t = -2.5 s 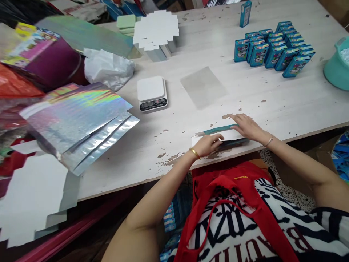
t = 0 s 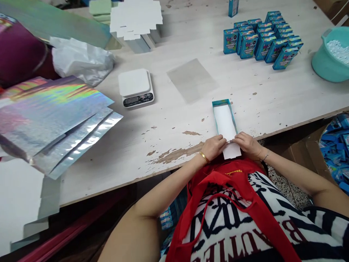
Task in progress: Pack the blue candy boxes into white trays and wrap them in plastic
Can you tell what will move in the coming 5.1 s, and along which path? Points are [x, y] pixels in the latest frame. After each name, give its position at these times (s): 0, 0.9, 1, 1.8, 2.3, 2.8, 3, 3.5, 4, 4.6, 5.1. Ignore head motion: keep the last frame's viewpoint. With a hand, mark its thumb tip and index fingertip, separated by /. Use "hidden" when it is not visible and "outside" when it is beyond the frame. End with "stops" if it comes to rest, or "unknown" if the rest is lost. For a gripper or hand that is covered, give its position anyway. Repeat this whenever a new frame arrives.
white and teal cardboard tray: [226, 127] [224, 120] [224, 120] [224, 120] [273, 107] [280, 102] [278, 101] [274, 98] [263, 100] [264, 99] [265, 98]
bunch of three blue candy boxes: [288, 53] [288, 53] [288, 53] [288, 53] [288, 53] [284, 61] [287, 60] [291, 61] [275, 86] [263, 88] [263, 88]
bunch of three blue candy boxes: [275, 48] [275, 48] [275, 48] [275, 48] [275, 48] [275, 48] [275, 48] [275, 48] [275, 48] [275, 48] [262, 52]
left hand: [227, 143]/[223, 146] [229, 137]/[225, 126] [230, 141]/[228, 133] [231, 145]/[229, 147] [286, 63]/[287, 40] [289, 67]/[295, 46] [287, 69]/[300, 48] [296, 62]/[310, 27] [278, 86]/[292, 72] [286, 67]/[293, 43] [268, 59]/[270, 45]
right hand: [237, 142]/[231, 142] [236, 142]/[232, 136] [236, 141]/[232, 139] [235, 131]/[234, 120] [281, 114]/[278, 107] [287, 106]/[287, 102] [285, 105]/[285, 101] [283, 103]/[283, 97] [275, 101]/[275, 94] [276, 98]/[275, 92] [276, 96]/[275, 92]

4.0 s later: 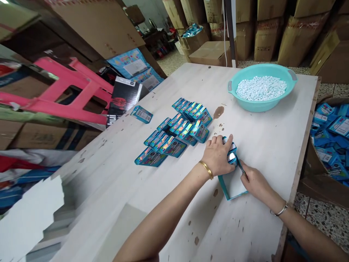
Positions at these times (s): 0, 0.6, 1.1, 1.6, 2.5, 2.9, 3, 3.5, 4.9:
white and teal cardboard tray: [233, 180] [232, 178] [232, 177] [234, 177] [234, 192] [231, 191] [230, 192] [235, 196] [205, 243]
bunch of three blue candy boxes: [230, 151] [222, 158] stops
bunch of three blue candy boxes: [197, 131] [197, 131] [190, 134] [191, 134] [186, 193] [191, 188] [187, 197] [230, 215] outside
clear plastic bag: [123, 231] [123, 231] [123, 231] [123, 231] [123, 231] [123, 231] [123, 231] [123, 231] [134, 238]
left hand: [233, 168]/[232, 137] [222, 146]/[207, 120] [201, 137]/[193, 122] [202, 143]/[192, 121] [201, 203]/[170, 187] [199, 202]/[176, 172] [197, 209]/[167, 180] [233, 236]/[219, 203] [153, 237]/[146, 243]
right hand: [244, 174]/[237, 160] [242, 172]/[235, 158] [241, 171]/[235, 158] [241, 171]/[238, 159] [242, 188]/[236, 173] [241, 189]/[235, 173] [239, 190]/[234, 174] [245, 197]/[236, 182] [211, 251]/[207, 209]

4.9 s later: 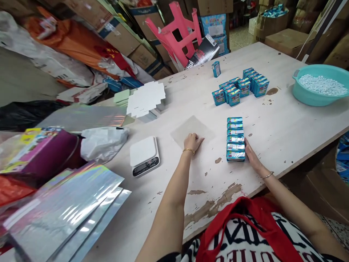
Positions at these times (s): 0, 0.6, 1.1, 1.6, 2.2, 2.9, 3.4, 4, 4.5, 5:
white and teal cardboard tray: [236, 150] [236, 150] [236, 150] [236, 150] [236, 150] [237, 151] [238, 152] [217, 206] [231, 198] [238, 191]
bunch of three blue candy boxes: [235, 127] [235, 127] [235, 127] [235, 127] [235, 127] [234, 127] [233, 127] [211, 174] [233, 173] [240, 169]
bunch of three blue candy boxes: [236, 148] [236, 148] [236, 148] [236, 148] [236, 148] [237, 150] [237, 151] [207, 222] [226, 213] [232, 206]
clear plastic bag: [192, 133] [214, 160] outside [292, 170] [279, 169] [272, 153] [269, 148] [251, 154] [253, 149] [250, 145]
left hand: [203, 137]/[198, 139] [204, 146]/[201, 156] [257, 176]/[258, 171] [257, 164]/[259, 159] [263, 170]/[257, 172] unknown
right hand: [246, 146]/[244, 136] [230, 170]/[229, 163] [346, 193]/outside [294, 164]/[291, 169] [272, 172]/[280, 181] [250, 154]/[248, 156] [251, 155]/[246, 155] [243, 171]/[238, 166] [245, 163]/[239, 156] [250, 157]/[241, 154]

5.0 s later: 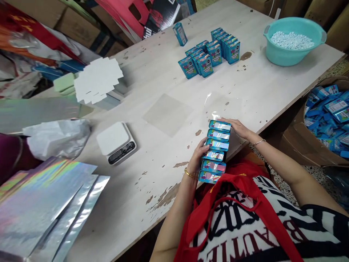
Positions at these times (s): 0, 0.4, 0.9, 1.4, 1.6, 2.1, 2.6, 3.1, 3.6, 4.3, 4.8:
clear plastic bag: [224, 109] [225, 111] [223, 108] [220, 110] [217, 103] [218, 107] [222, 107] [223, 110] [222, 116] [222, 115] [220, 121]
left hand: [210, 146]/[212, 138] [202, 138]/[205, 135] [209, 120]/[209, 123] [209, 128]/[206, 134] [208, 128]/[206, 134] [207, 130]/[206, 136] [207, 133]/[207, 138] [210, 135]/[210, 139] [209, 144]/[207, 149] [209, 142]/[209, 146] [205, 144]/[204, 147]
right hand: [225, 121]/[217, 121] [232, 134]/[227, 122] [230, 121]/[228, 123] [230, 127]/[229, 128] [230, 132]/[229, 133] [234, 129]/[235, 134] [232, 132]/[233, 137] [232, 135]/[233, 139] [231, 140]/[232, 144] [230, 140]/[231, 144] [231, 147]/[233, 150]

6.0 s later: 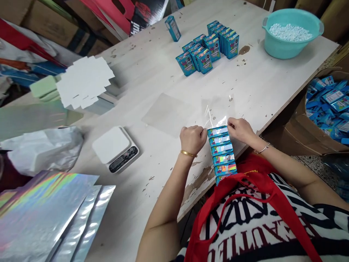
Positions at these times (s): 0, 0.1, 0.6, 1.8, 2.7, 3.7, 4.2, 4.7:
white and teal cardboard tray: [223, 156] [223, 156] [223, 156] [218, 161] [228, 137] [227, 136] [232, 128] [195, 250]
bunch of three blue candy boxes: [220, 140] [220, 140] [220, 140] [208, 147] [215, 136] [215, 136] [211, 139] outside
bunch of three blue candy boxes: [225, 168] [225, 168] [225, 168] [224, 171] [239, 126] [239, 125] [238, 125] [185, 250]
clear plastic bag: [217, 114] [216, 113] [216, 106] [214, 156] [226, 134] [226, 132] [224, 133] outside
left hand: [204, 129]/[202, 138] [204, 130]/[202, 139] [205, 139]/[204, 146] [221, 190]/[218, 198] [203, 151]/[207, 143] [205, 151]/[207, 143] [195, 140]/[198, 146] outside
right hand: [230, 126]/[229, 128] [230, 126]/[228, 129] [230, 134]/[230, 136] [241, 175]/[248, 178] [253, 124]/[257, 130] [256, 118]/[257, 124] unknown

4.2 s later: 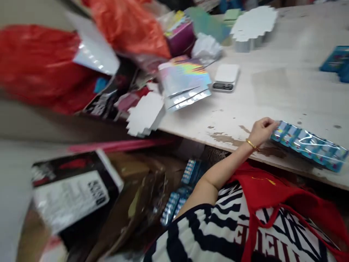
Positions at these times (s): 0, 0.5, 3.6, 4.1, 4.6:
white and teal cardboard tray: [307, 148] [178, 197] hidden hidden hidden
bunch of three blue candy boxes: [289, 135] [172, 192] hidden hidden hidden
bunch of three blue candy boxes: [324, 153] [190, 182] hidden hidden hidden
clear plastic bag: [307, 144] [188, 181] hidden hidden hidden
left hand: [280, 123]/[272, 129] [152, 204]/[158, 207] [152, 116]/[145, 115] [151, 118]/[150, 120] [150, 118]/[150, 120]

